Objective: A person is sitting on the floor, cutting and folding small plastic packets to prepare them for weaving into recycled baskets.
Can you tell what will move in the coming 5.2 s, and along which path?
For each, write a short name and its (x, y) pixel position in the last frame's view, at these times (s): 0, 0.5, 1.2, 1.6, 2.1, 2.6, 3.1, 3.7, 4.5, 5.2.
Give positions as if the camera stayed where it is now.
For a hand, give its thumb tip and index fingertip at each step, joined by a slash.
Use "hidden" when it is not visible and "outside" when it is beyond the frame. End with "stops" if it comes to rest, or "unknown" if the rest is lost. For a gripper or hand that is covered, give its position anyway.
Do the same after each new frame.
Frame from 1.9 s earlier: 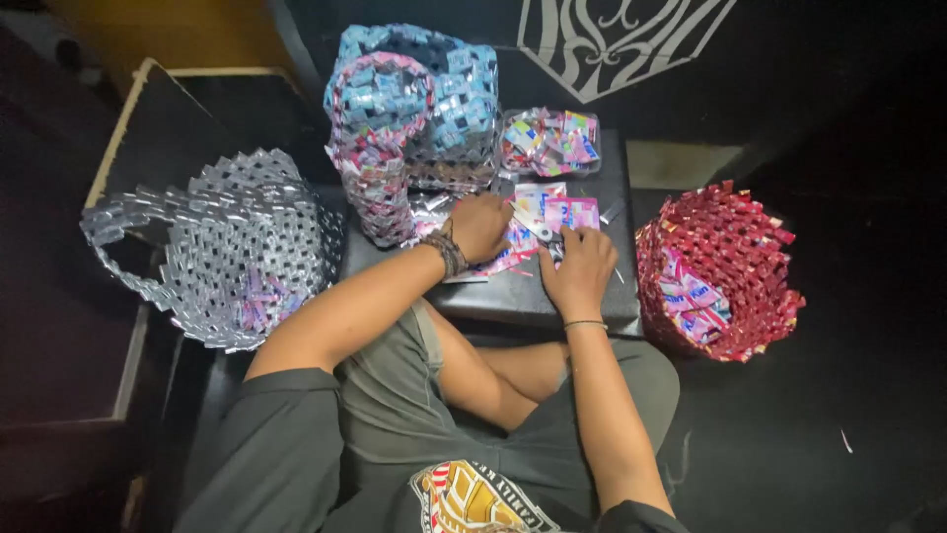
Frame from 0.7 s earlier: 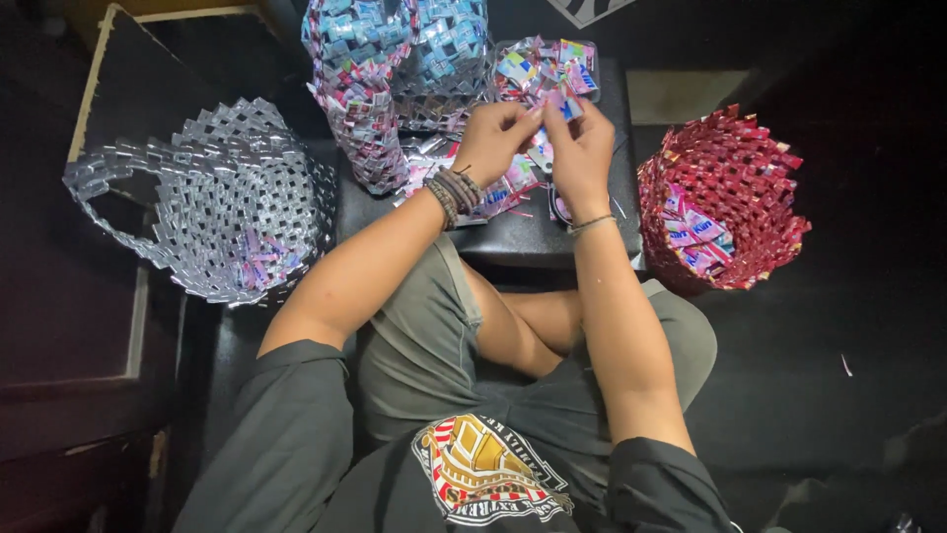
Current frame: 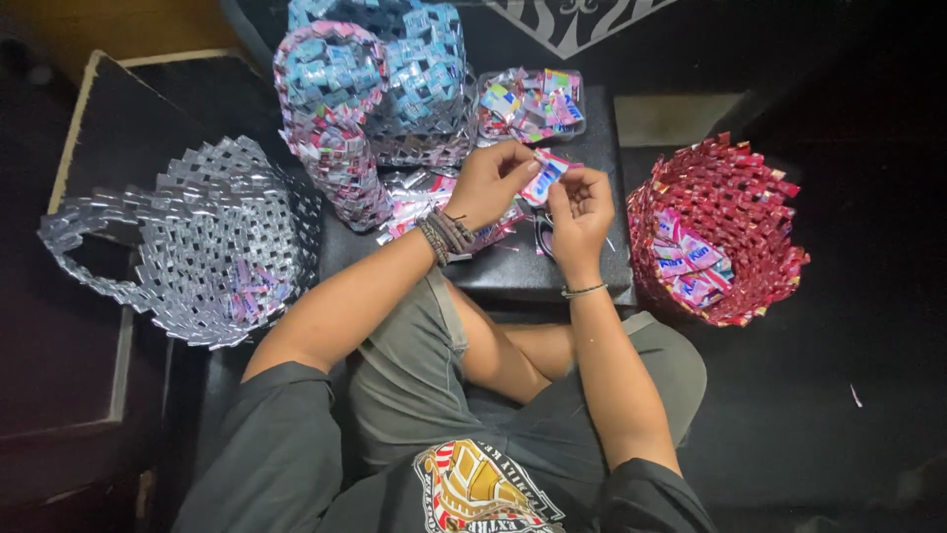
pink and blue Klin sachet: (545, 176) (542, 156) (534, 151) (540, 162) (561, 170) (565, 173) (533, 175) (512, 145) (519, 171) (520, 181)
black-handled scissors: (542, 230) (542, 230) (542, 230) (542, 230) (542, 230) (542, 230) (542, 219) (543, 212) (572, 201) (569, 214)
left hand: (536, 167)/(538, 165) (532, 147)/(534, 148) (527, 142)/(521, 144) (535, 152)/(527, 153) (546, 171)/(539, 163) (555, 187)/(552, 178) (541, 169)/(536, 196) (513, 155)/(524, 179) (516, 173)/(515, 204) (522, 188)/(518, 212)
right hand: (554, 184)/(566, 177) (554, 169)/(558, 148) (539, 192)/(550, 162) (549, 199)/(553, 173) (562, 193)/(558, 198) (571, 192)/(560, 202) (529, 215)/(521, 209) (555, 246)/(568, 205) (573, 247)/(578, 200) (574, 261)/(574, 214)

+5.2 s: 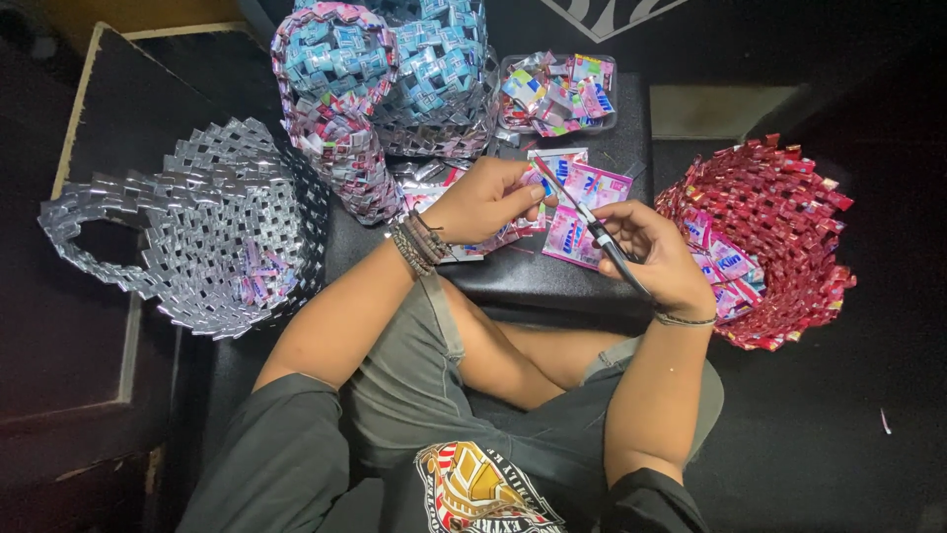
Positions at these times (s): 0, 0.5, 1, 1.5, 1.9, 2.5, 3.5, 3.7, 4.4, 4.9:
pink and blue Klin sachet: (540, 182) (540, 186) (540, 187) (541, 188) (542, 188) (538, 178) (559, 183) (559, 187) (577, 181) (534, 159)
black-handled scissors: (592, 224) (591, 226) (591, 226) (590, 227) (589, 228) (585, 212) (568, 233) (568, 233) (568, 233) (561, 223)
left hand: (541, 191)/(536, 216) (542, 195)/(532, 223) (540, 199)/(531, 223) (541, 203)/(530, 226) (540, 206)/(530, 226) (538, 192)/(538, 209) (538, 191)/(552, 202) (543, 207)/(550, 203) (555, 221)/(554, 199) (541, 152)/(546, 170)
right hand: (595, 267)/(597, 214) (592, 266)/(594, 213) (589, 263)/(593, 217) (590, 263)/(591, 217) (588, 261)/(588, 217) (581, 248)/(596, 210) (585, 198)/(574, 186) (578, 202)/(582, 186) (587, 193)/(583, 202) (550, 224)/(544, 195)

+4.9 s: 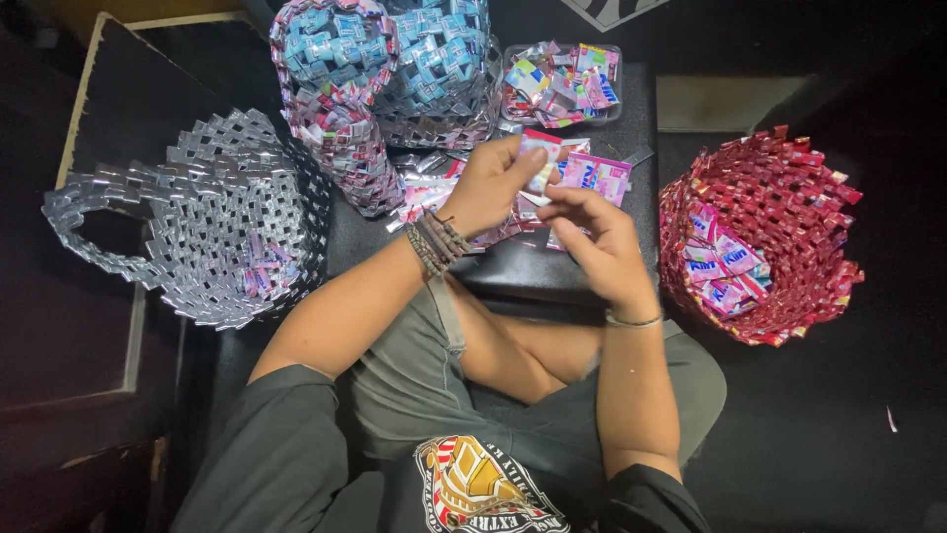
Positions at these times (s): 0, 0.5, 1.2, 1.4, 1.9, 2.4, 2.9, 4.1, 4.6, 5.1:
pink and blue Klin sachet: (539, 157) (526, 148) (529, 154) (541, 169) (541, 181) (541, 182) (541, 183) (545, 152) (577, 187) (596, 190)
black-handled scissors: (566, 221) (561, 214) (608, 208) (599, 212) (596, 220) (596, 220) (597, 225) (567, 214) (569, 223) (572, 235)
left hand: (546, 150)/(552, 167) (532, 151)/(536, 165) (535, 163)/(532, 187) (539, 181)/(530, 205) (536, 192)/(524, 214) (538, 192)/(525, 217) (537, 193)/(525, 216) (535, 164)/(545, 171) (574, 209)/(557, 202) (577, 219)/(567, 175)
right hand: (554, 222)/(548, 193) (584, 245)/(589, 211) (598, 248)/(612, 195) (593, 257)/(602, 201) (589, 263)/(595, 207) (591, 263)/(595, 208) (593, 260)/(596, 212) (581, 221)/(583, 214) (592, 204)/(577, 200) (608, 215)/(607, 229)

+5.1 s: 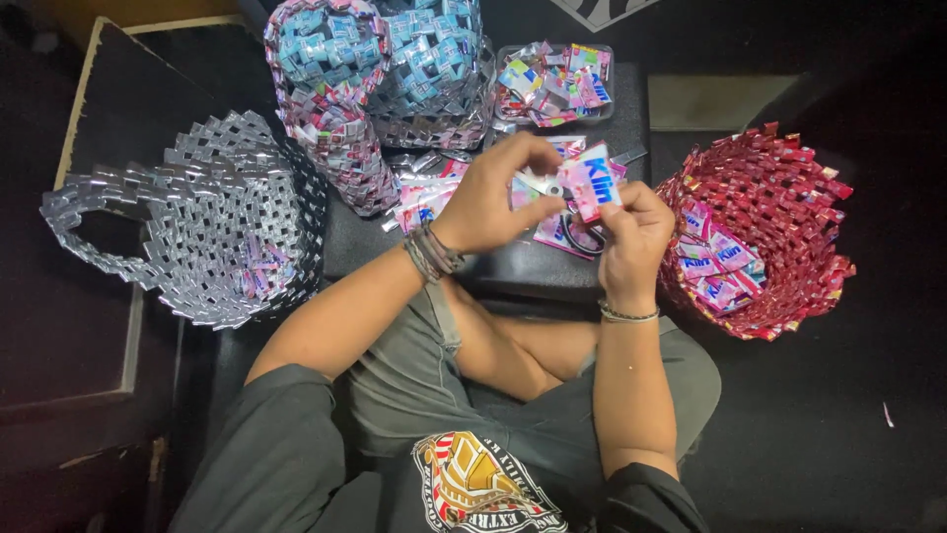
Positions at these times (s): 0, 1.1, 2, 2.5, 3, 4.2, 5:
pink and blue Klin sachet: (589, 182) (579, 190) (569, 181) (571, 184) (570, 208) (513, 125) (506, 115)
black-handled scissors: (571, 227) (571, 227) (571, 227) (571, 227) hidden (553, 191) (589, 191)
left hand: (571, 212)/(560, 167) (559, 199)/(560, 179) (553, 184)/(553, 175) (550, 186)/(550, 178) (548, 167)/(563, 208) (521, 129)/(519, 141) (513, 123)/(512, 135)
right hand: (602, 207)/(602, 221) (576, 195)/(579, 186) (585, 191)/(588, 184) (580, 194)/(581, 184) (580, 198)/(583, 202) (568, 222)/(572, 189) (569, 213)/(590, 169)

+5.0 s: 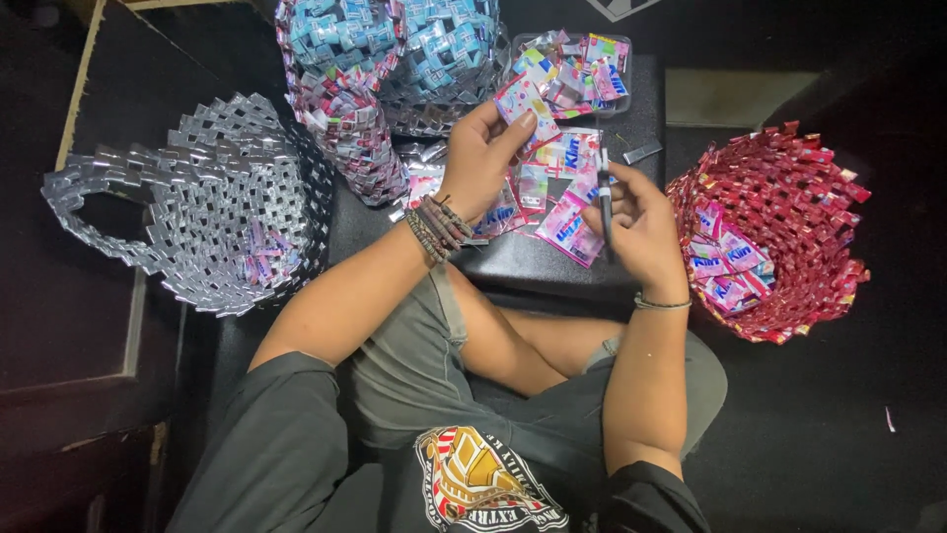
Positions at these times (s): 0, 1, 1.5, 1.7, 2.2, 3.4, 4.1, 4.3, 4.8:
pink and blue Klin sachet: (525, 110) (532, 122) (529, 117) (520, 113) (532, 119) (601, 169) (589, 183) (580, 177) (580, 191)
black-handled scissors: (604, 190) (584, 194) (584, 191) (574, 184) (557, 196) (579, 228) stops
left hand: (532, 117)/(530, 130) (541, 125)/(536, 137) (534, 122)/(530, 133) (524, 123)/(531, 118) (518, 115)/(527, 142) (596, 199)/(598, 189) (583, 183)/(570, 190) (572, 185)/(570, 177) (560, 173)/(571, 164)
right hand: (583, 211)/(605, 167) (574, 229)/(587, 185) (571, 225)/(585, 185) (570, 230)/(592, 187) (570, 212)/(576, 191) (601, 194)/(609, 160) (577, 186)/(582, 165) (593, 186)/(591, 171) (606, 197)/(598, 181)

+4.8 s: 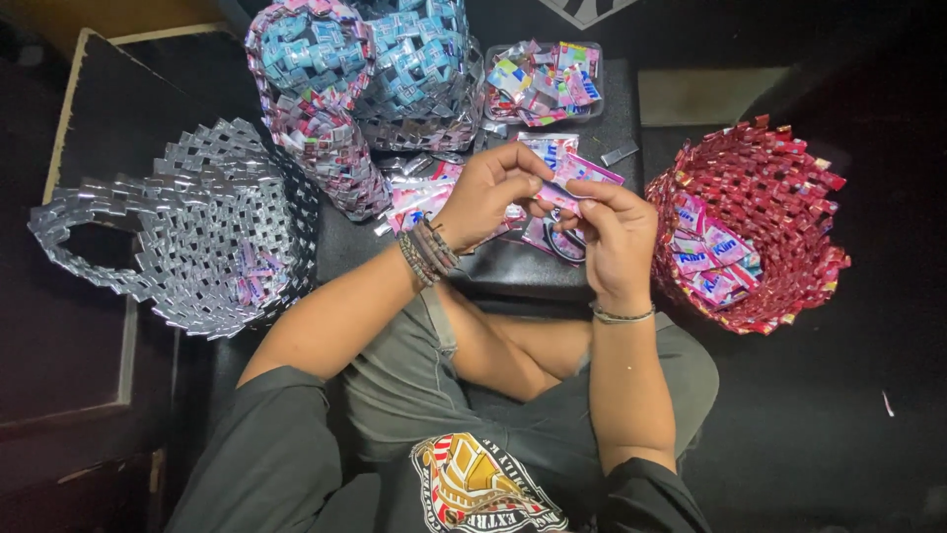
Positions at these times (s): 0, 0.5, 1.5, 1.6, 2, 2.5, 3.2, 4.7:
left hand: (538, 180)/(548, 171) (555, 192)/(560, 178) (554, 193)/(559, 182) (554, 195)/(558, 184) (549, 185)/(557, 183) (550, 188)/(553, 181) (572, 202)/(569, 188) (556, 179)/(566, 197)
right hand: (585, 201)/(577, 186) (579, 203)/(569, 190) (570, 189)/(573, 189) (570, 190)/(572, 192) (574, 186)/(572, 195) (601, 179)/(587, 201) (580, 190)/(579, 198) (600, 192)/(586, 208)

